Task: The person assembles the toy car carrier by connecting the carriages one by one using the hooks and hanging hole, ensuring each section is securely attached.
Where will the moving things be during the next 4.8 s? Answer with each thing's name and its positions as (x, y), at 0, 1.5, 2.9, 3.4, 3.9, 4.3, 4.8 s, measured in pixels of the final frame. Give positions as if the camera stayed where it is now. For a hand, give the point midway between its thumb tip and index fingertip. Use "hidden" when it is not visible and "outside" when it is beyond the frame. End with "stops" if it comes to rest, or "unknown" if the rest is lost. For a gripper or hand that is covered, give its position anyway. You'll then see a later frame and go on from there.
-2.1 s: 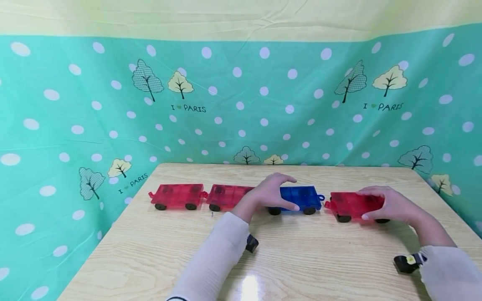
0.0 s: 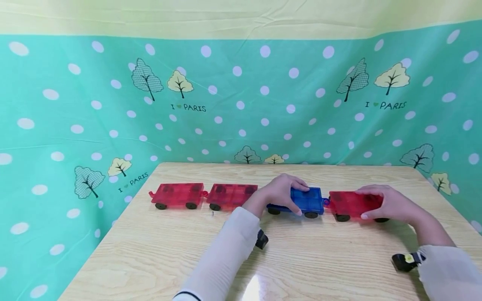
left hand: (305, 203) (305, 206) (311, 198) (302, 193) (287, 187) (277, 188) (261, 188)
right hand: (357, 205) (356, 205) (365, 199) (358, 194) (353, 194) (350, 194) (345, 194)

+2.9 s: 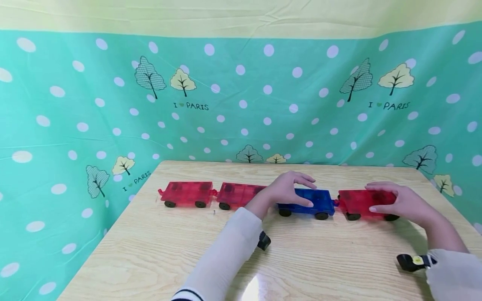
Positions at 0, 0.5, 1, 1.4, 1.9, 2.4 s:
left hand: (313, 198) (304, 193) (290, 187) (279, 188) (263, 188) (241, 185)
right hand: (367, 199) (360, 194) (355, 194) (352, 194) stops

